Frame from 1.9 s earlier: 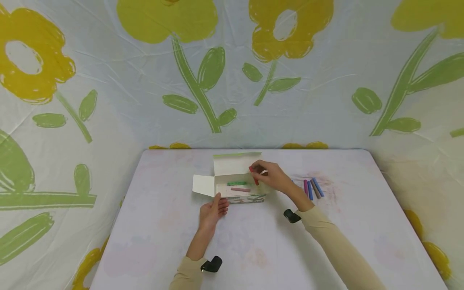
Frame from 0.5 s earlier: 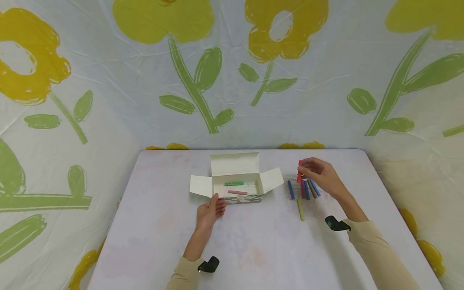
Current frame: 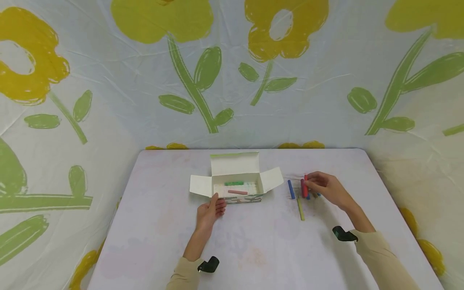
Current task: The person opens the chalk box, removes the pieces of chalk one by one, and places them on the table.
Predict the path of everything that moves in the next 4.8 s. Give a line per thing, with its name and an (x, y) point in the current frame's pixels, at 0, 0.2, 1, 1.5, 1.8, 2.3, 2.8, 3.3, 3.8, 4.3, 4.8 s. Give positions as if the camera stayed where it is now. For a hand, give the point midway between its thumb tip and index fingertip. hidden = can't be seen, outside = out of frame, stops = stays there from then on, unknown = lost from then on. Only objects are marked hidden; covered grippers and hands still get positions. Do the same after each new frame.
red chalk stick: (305, 186) (306, 192) (307, 210) stops
right hand: (314, 182) (314, 190) (312, 203) (310, 189) (305, 176) (281, 171) (260, 175) (248, 186) (243, 192) stops

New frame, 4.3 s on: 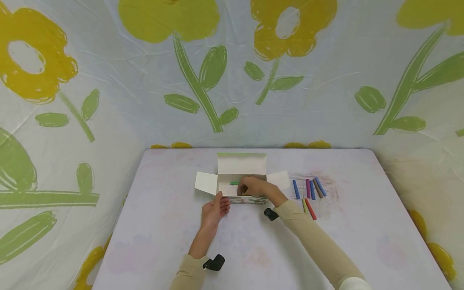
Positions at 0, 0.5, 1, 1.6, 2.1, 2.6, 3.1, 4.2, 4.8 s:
pink chalk stick: (241, 192) (240, 193) (249, 183) (262, 174) (283, 167) (305, 171) (316, 188) (315, 209) (315, 209)
right hand: (248, 196) (247, 194) (253, 182) (269, 173) (290, 166) (312, 171) (324, 187) (324, 201) (316, 179)

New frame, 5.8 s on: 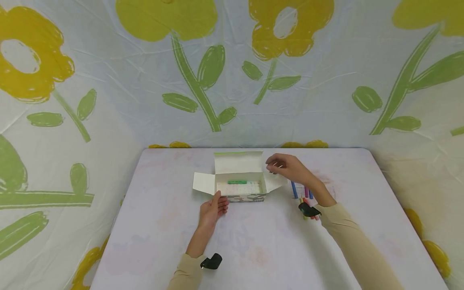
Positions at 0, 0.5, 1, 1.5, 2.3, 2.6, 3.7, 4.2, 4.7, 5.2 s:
pale mint green chalk stick: hidden hidden hidden hidden (238, 191) (241, 183) (279, 167) (298, 168) (315, 181) (320, 198)
right hand: (275, 167) (257, 178) (247, 191) (245, 194) (245, 191) (248, 184) (288, 164) (306, 167) (323, 179) (327, 196)

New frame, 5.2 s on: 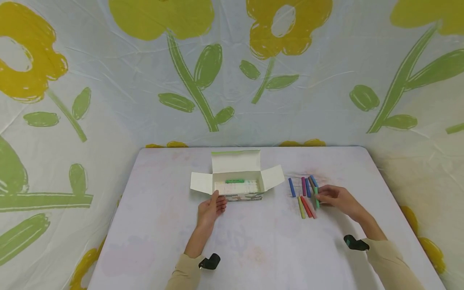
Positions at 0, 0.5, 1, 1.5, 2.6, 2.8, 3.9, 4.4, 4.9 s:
right hand: (324, 195) (322, 201) (319, 187) (306, 169) (259, 171) (252, 176) (244, 186) (245, 185) (240, 186)

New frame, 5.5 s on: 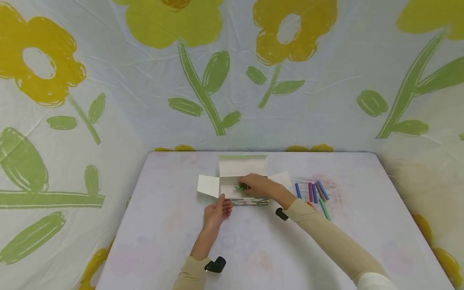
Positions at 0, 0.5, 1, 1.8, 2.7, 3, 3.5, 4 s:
bright green chalk stick: (242, 188) (253, 183) (266, 174) (297, 168) (325, 188) (331, 198) (333, 209) (332, 210)
right hand: (250, 191) (259, 184) (272, 175) (306, 169) (335, 188) (339, 197) (340, 209) (342, 200)

